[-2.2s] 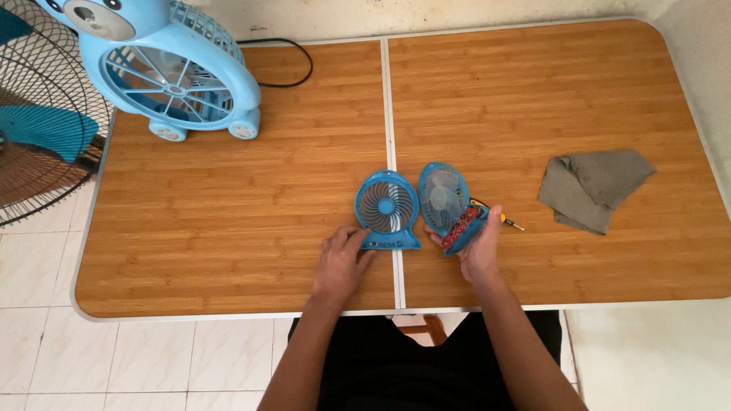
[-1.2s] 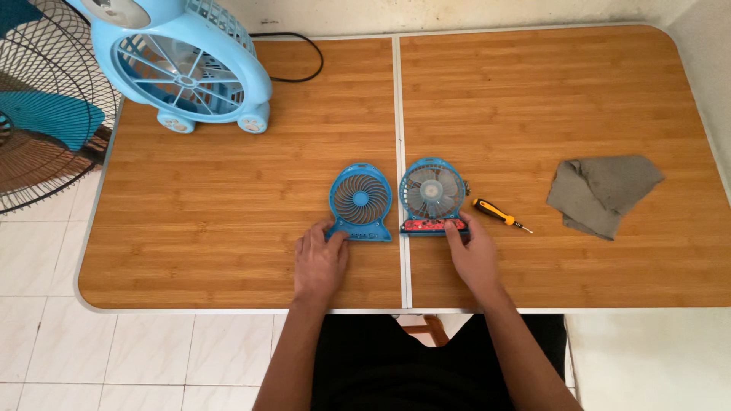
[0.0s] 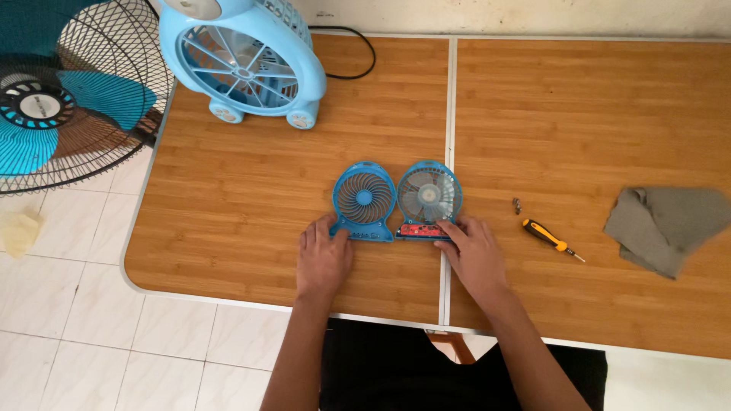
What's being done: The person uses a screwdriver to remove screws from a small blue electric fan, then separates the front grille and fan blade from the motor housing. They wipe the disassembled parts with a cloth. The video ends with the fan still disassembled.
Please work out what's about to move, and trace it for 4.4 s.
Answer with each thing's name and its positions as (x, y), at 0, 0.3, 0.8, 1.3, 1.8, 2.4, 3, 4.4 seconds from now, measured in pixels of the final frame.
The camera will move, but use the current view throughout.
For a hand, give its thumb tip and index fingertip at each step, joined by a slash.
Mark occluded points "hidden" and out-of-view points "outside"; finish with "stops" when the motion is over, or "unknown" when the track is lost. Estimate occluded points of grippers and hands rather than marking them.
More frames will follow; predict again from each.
blue fan motor housing with red battery: (428, 201) (422, 199) (425, 198) (426, 199) (424, 198) (426, 198) (420, 202) (409, 202)
translucent plastic fan blade: (428, 194) (428, 194) (425, 178) (426, 177) (423, 179) (452, 183) (475, 225) (490, 225)
left hand: (347, 240)/(343, 234) (372, 241)/(353, 211) (438, 236)/(414, 160) (440, 237)/(411, 159) (439, 238)/(408, 157) (436, 238)/(405, 159) (406, 266)/(392, 197) (406, 252)/(399, 209)
right hand: (438, 244)/(440, 223) (424, 247)/(433, 220) (419, 195)/(430, 172) (413, 191)/(440, 181) (410, 189)/(436, 178) (451, 186)/(472, 181) (463, 224)/(481, 199) (419, 244)/(430, 212)

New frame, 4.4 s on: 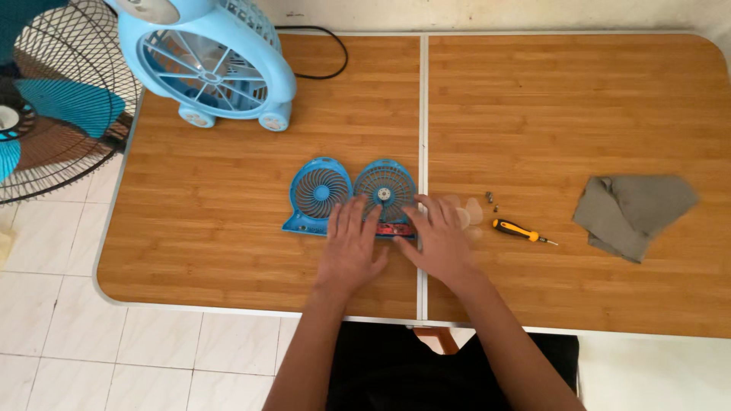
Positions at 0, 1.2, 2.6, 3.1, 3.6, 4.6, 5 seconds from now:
blue fan motor housing with red battery: (385, 199) (375, 197) (392, 187) (429, 181) stops
translucent plastic fan blade: (466, 217) (409, 193) (284, 196) stops
grey cloth: (630, 212) (630, 212) (630, 212) (630, 212) (611, 208) (579, 221) (585, 225)
left hand: (385, 249)/(376, 205) (392, 218)/(374, 195) (321, 239)/(308, 228) (497, 265)/(497, 246) (566, 237)/(570, 216) (579, 207)/(572, 174) (589, 199)/(571, 195)
right hand: (398, 239)/(408, 207) (413, 211)/(425, 188) (376, 227)/(373, 213) (585, 260)/(604, 244) (632, 228)/(647, 211) (651, 175)/(669, 166) (599, 239)/(623, 239)

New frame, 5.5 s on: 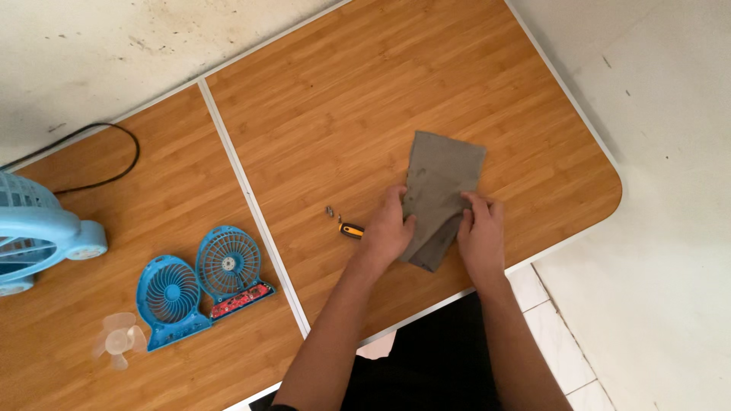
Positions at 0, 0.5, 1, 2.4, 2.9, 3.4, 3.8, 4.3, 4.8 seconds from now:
grey cloth: (440, 196) (441, 197) (440, 197) (440, 197) (440, 198) (447, 183) (450, 180) (450, 181) (439, 184)
left hand: (412, 217)/(401, 190) (414, 238)/(398, 197) (411, 260)/(410, 211) (403, 258)/(403, 232) (398, 280)/(405, 248) (418, 226)/(415, 213) (434, 156)/(425, 158) (428, 175)/(422, 134) (417, 213)/(402, 193)
right hand: (464, 210)/(465, 192) (436, 257)/(442, 251) (451, 269)/(455, 266) (442, 277)/(441, 262) (438, 275)/(438, 267) (465, 215)/(469, 205) (499, 139)/(500, 142) (475, 158)/(500, 143) (455, 202)/(475, 195)

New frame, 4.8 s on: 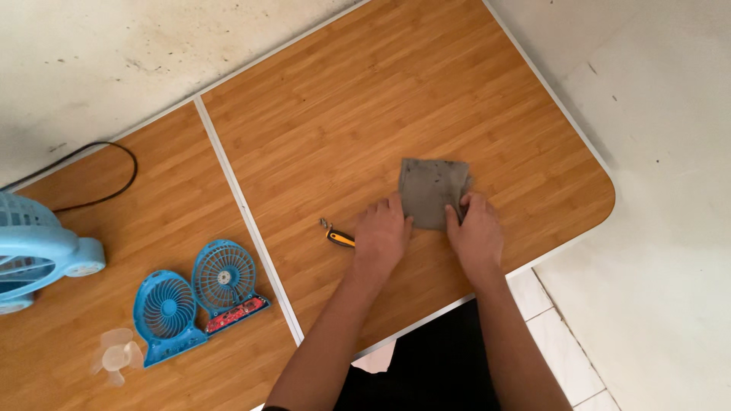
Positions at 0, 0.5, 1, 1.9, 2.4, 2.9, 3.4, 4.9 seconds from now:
blue fan motor housing with red battery: (226, 284) (226, 284) (226, 284) (226, 284) (226, 284) (226, 284) (233, 291) (258, 299)
grey cloth: (433, 192) (432, 200) (433, 221) (429, 227) (355, 256) (287, 263) (257, 262) (267, 305)
left hand: (411, 221)/(395, 201) (412, 244)/(415, 214) (420, 267)/(412, 244) (353, 263)/(335, 240) (219, 318)/(185, 317) (234, 327)/(212, 316) (240, 316)/(199, 307) (215, 309)/(220, 291)
right hand: (447, 209)/(468, 201) (457, 223)/(452, 192) (454, 237)/(455, 230) (434, 235)/(443, 216) (350, 255)/(349, 238) (282, 261)/(282, 244) (257, 279)/(257, 246) (293, 313)/(269, 303)

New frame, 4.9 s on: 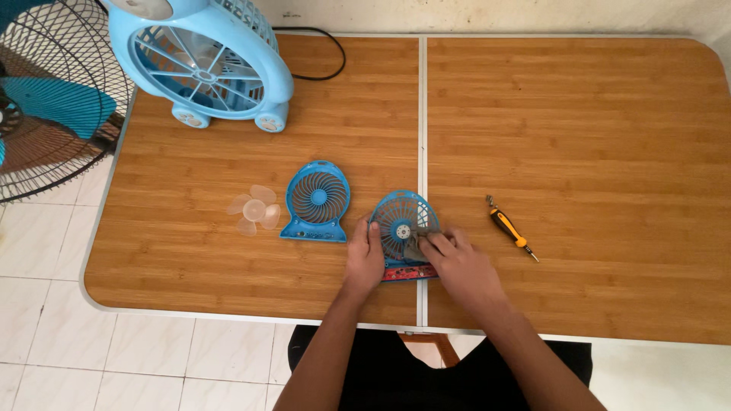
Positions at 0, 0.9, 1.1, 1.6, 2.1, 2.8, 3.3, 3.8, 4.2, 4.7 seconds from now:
blue fan motor housing with red battery: (404, 236) (411, 221) (418, 222) (429, 235) (412, 226) (413, 226) stops
grey cloth: (420, 244) (425, 237) (432, 254) (437, 211) (421, 243) (404, 216) (430, 217) (434, 202) (432, 218) (426, 211)
left hand: (374, 222)/(378, 211) (381, 206)/(387, 196) (392, 206)/(393, 195) (402, 216)/(409, 208) (383, 214)/(393, 208) (380, 214)/(391, 202) (383, 213)/(395, 203) stops
right hand: (440, 263)/(424, 243) (450, 264)/(429, 238) (461, 266)/(440, 239) (456, 235)/(439, 211) (441, 271)/(423, 247) (421, 241)/(407, 213) (439, 251)/(430, 227) (430, 223)/(416, 203) (449, 250)/(437, 226) (461, 237)/(442, 211)

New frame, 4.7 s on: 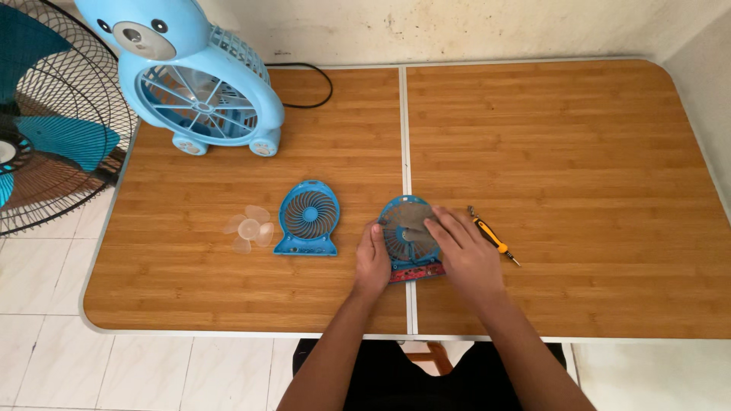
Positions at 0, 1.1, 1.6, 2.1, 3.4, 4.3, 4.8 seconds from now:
blue fan motor housing with red battery: (409, 239) (407, 236) (403, 234) (394, 229) (419, 268) (409, 243) (405, 242)
grey cloth: (413, 223) (425, 223) (394, 230) (433, 242) (440, 219) (406, 238) (415, 256)
left hand: (376, 226)/(389, 220) (374, 225)/(387, 226) (365, 229)/(383, 218) (364, 231)/(370, 221) (400, 247)/(399, 252) (383, 236)/(387, 226) (378, 233)/(380, 223)
right hand: (448, 246)/(429, 222) (444, 234)/(432, 211) (396, 258)/(385, 242) (457, 246)/(449, 229) (448, 234)/(442, 221) (421, 263)/(409, 238) (421, 284)/(413, 261)

